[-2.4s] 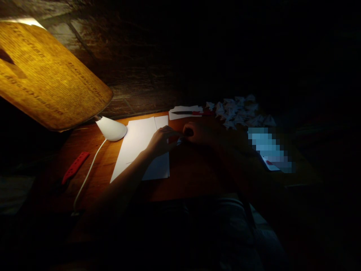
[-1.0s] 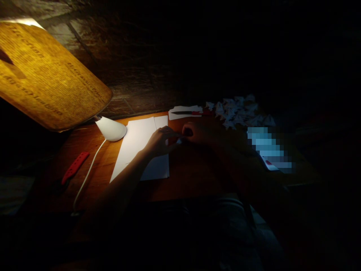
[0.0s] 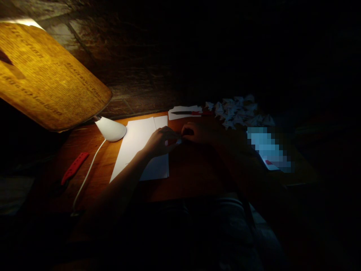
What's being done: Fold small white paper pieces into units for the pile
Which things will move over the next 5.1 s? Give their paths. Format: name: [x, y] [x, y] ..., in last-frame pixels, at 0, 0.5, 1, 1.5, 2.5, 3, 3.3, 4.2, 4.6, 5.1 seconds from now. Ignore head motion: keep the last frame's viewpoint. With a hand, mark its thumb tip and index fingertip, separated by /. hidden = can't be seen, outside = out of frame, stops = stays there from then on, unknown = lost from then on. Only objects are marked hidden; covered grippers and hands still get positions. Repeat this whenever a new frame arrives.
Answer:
small folded white paper piece: [179, 142] [178, 142] [179, 143] [179, 143] [183, 140] [183, 139] [184, 139] [181, 139] [180, 138] [176, 132]
left hand: [177, 143]/[182, 140] [178, 144]/[182, 140] [179, 146]/[182, 142] [179, 147]/[183, 142] [177, 147]/[184, 143] [177, 147]/[185, 142] [177, 147]/[185, 143] [180, 141]/[183, 137] [178, 141]/[179, 134] [178, 131]/[173, 139]

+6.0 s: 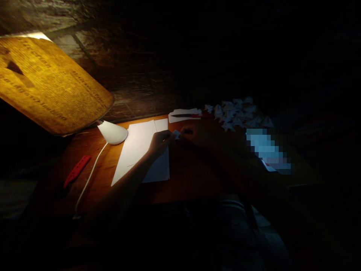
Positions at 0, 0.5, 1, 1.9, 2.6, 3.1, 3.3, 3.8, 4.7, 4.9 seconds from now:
small folded white paper piece: [177, 135] [177, 135] [176, 134] [177, 133] [175, 135] [175, 135] [175, 137] [176, 142] [172, 142] [172, 143]
right hand: [178, 136]/[180, 138] [177, 137]/[181, 138] [176, 137]/[179, 137] [176, 134]/[182, 137] [173, 137]/[180, 140] [172, 137]/[183, 140] [173, 140]/[183, 142] [172, 145]/[181, 145] [170, 137]/[180, 144] [170, 139]/[180, 145]

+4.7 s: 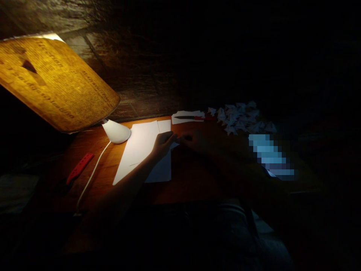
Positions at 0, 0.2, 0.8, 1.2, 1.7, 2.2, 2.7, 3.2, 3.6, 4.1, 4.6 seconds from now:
small folded white paper piece: [175, 143] [175, 144] [174, 142] [174, 142] [175, 140] [175, 139] [175, 135] [178, 134] stops
left hand: [180, 133]/[174, 144] [179, 132]/[174, 143] [177, 131]/[171, 143] [177, 132]/[172, 144] [176, 131]/[171, 143] [183, 139]/[175, 143] [175, 130]/[176, 137] [177, 136]/[175, 134] [177, 140]/[174, 133] [180, 136]/[176, 136] [175, 138]/[179, 137]
right hand: [173, 138]/[182, 145] [173, 140]/[182, 146] [175, 139]/[181, 145] [175, 138]/[181, 144] [174, 135]/[184, 143] [177, 136]/[182, 141] [178, 133]/[183, 136] [181, 134]/[181, 133] [181, 137]/[181, 130] [182, 137]/[182, 134] [182, 133]/[182, 136]

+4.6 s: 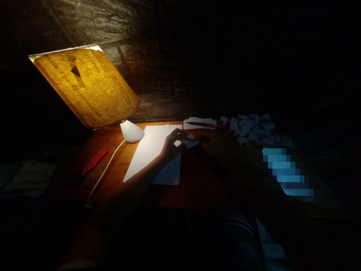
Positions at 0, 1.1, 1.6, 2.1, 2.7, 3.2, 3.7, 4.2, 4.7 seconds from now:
small folded white paper piece: [191, 142] [190, 141] [190, 141] [186, 149] [188, 145] [188, 148] [194, 149] [196, 150] [197, 150]
left hand: [186, 143]/[190, 142] [190, 138]/[184, 144] [189, 139]/[182, 145] [191, 139]/[180, 146] [193, 143]/[184, 146] [193, 148]/[185, 150] [193, 148]/[195, 149] [194, 153]/[199, 154] [194, 152]/[197, 153]
right hand: [194, 138]/[194, 142] [192, 136]/[196, 142] [191, 137]/[195, 142] [187, 144]/[191, 147] [190, 141]/[194, 145] [190, 144]/[192, 141] [196, 144]/[197, 143] [200, 151]/[195, 148] [201, 150]/[199, 149]

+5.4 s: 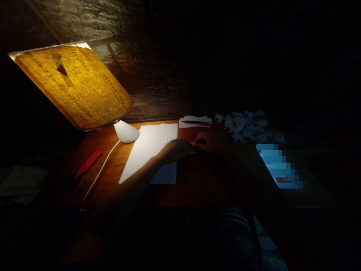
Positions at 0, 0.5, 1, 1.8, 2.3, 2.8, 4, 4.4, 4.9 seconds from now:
small folded white paper piece: [192, 148] [192, 148] [192, 148] [191, 149] [190, 149] [189, 148] [187, 145] [186, 141] [186, 140]
left hand: [189, 152]/[195, 152] [189, 152]/[194, 151] [189, 151]/[194, 151] [188, 151]/[192, 150] [187, 151]/[192, 144] [186, 151]/[192, 143] [186, 145]/[183, 145] [186, 143]/[179, 145] [184, 141]/[177, 145]
right hand: [196, 146]/[195, 147] [194, 146]/[194, 146] [194, 145]/[193, 146] [195, 148]/[194, 147] [195, 150]/[193, 147] [196, 149]/[191, 142] [188, 150]/[186, 148] [188, 142]/[191, 143] [188, 140]/[192, 141]

